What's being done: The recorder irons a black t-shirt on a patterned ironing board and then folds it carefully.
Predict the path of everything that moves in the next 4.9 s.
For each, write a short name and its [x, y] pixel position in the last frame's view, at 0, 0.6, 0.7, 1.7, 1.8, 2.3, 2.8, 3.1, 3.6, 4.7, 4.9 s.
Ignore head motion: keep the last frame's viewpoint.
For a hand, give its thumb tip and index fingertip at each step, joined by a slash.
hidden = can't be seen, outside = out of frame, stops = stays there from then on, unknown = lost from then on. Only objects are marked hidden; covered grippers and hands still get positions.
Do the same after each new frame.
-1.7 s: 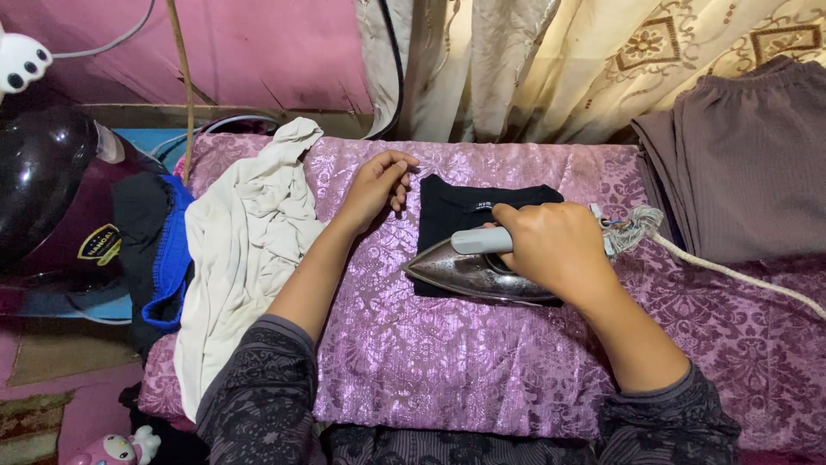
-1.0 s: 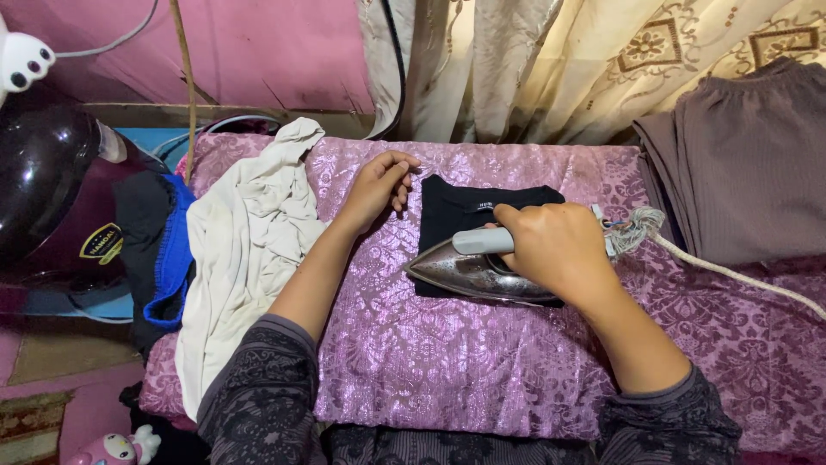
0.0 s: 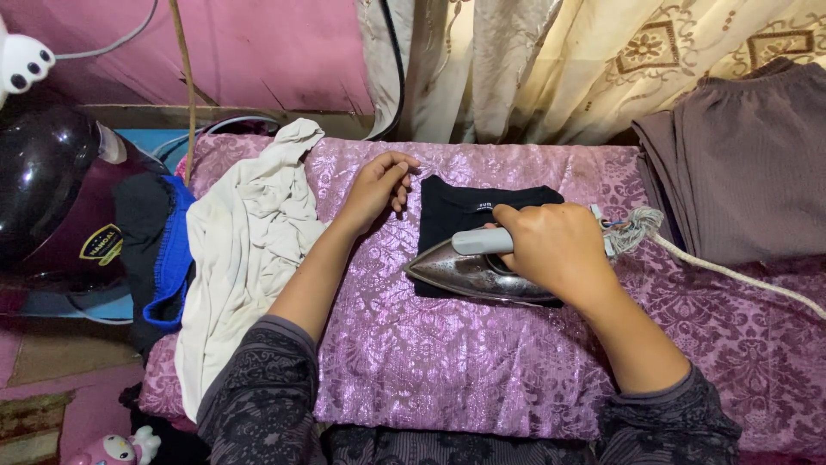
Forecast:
metal clothes iron with gray handle: [497, 265] [497, 265] [497, 265] [496, 266] [497, 266] [497, 249] [508, 240] [508, 254] [482, 274] [488, 265] [487, 268]
right hand: [504, 242]/[497, 217] [503, 243]/[498, 217] [504, 244]/[498, 218] [504, 246]/[498, 217] [505, 246]/[498, 217] [511, 225]/[503, 214] [515, 225]/[512, 208] [519, 238]/[517, 222] [489, 252]/[488, 242] [501, 248]/[494, 235] [502, 246]/[496, 235]

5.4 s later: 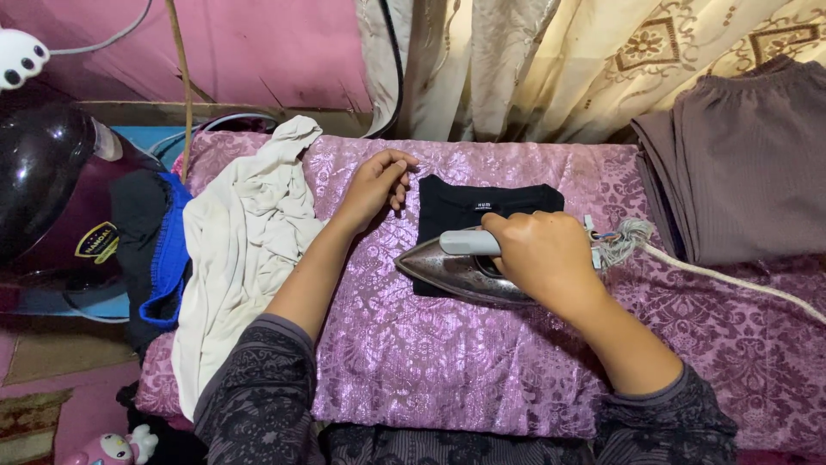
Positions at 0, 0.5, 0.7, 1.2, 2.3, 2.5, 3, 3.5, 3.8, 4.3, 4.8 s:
metal clothes iron with gray handle: [487, 265] [490, 270] [487, 269] [490, 270] [490, 268] [488, 261] [490, 262] [490, 260] [491, 263] [494, 262] [502, 277]
right hand: [503, 251]/[493, 230] [500, 254]/[489, 234] [500, 254]/[491, 234] [500, 253]/[493, 235] [501, 251]/[493, 233] [500, 248]/[492, 229] [501, 244]/[496, 228] [503, 244]/[496, 225] [503, 248]/[493, 225] [493, 253]/[499, 223] [502, 270]/[507, 251]

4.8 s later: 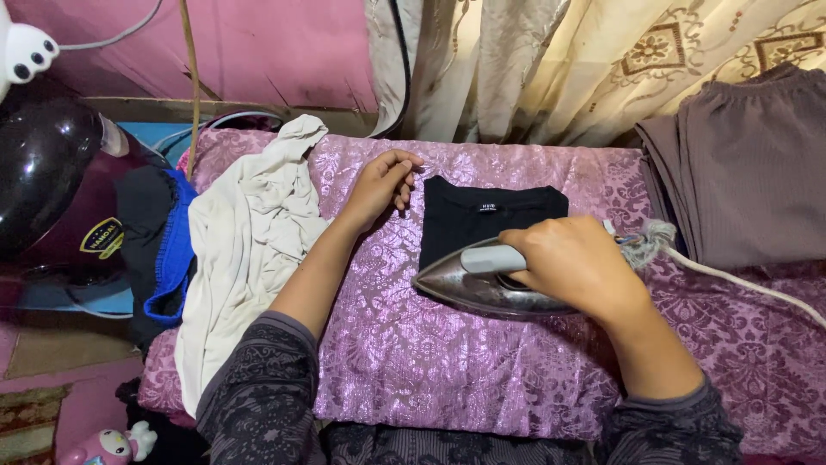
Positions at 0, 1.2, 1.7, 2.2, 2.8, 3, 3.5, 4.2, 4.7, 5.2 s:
metal clothes iron with gray handle: [506, 278] [549, 241] [570, 227] [610, 298] [822, 333] [802, 334] [792, 343] stops
folded black t-shirt: [488, 231] [488, 231] [488, 231] [488, 231] [488, 231] [488, 231] [488, 231] [488, 231] [488, 231] [498, 251]
left hand: [408, 163]/[419, 164] [427, 182]/[425, 179] [427, 180]/[423, 184] [425, 179]/[421, 182] [420, 174]/[415, 176] [420, 176]/[415, 177] [424, 175]/[420, 176] [424, 178]/[418, 180] [426, 195]/[405, 217] [428, 247]/[406, 232]
right hand: [506, 270]/[511, 251] [538, 228]/[570, 215] [568, 204]/[605, 199] [613, 292]/[647, 276] outside outside [771, 396]/[810, 385] [452, 252]/[454, 244] [562, 230]/[573, 235] [538, 254]/[558, 254]

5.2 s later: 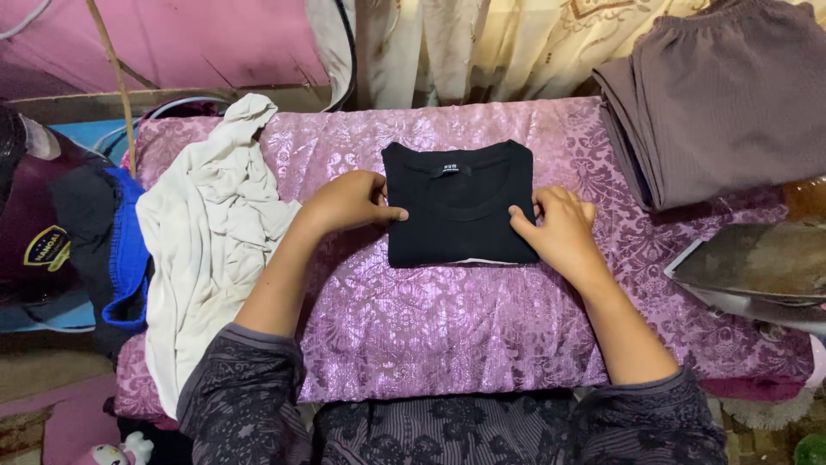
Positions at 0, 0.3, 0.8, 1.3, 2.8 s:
folded black t-shirt: [461, 207] [479, 181] [615, 101] [771, 68] [780, 60]
left hand: [402, 220]/[378, 208] [415, 198]/[403, 187] [524, 140]/[517, 84] [682, 92]/[662, 62] [674, 100]/[643, 45]
right hand: [512, 213]/[532, 211] [536, 186]/[535, 177] [694, 145]/[646, 92] [737, 105]/[790, 121] [654, 136]/[747, 109]

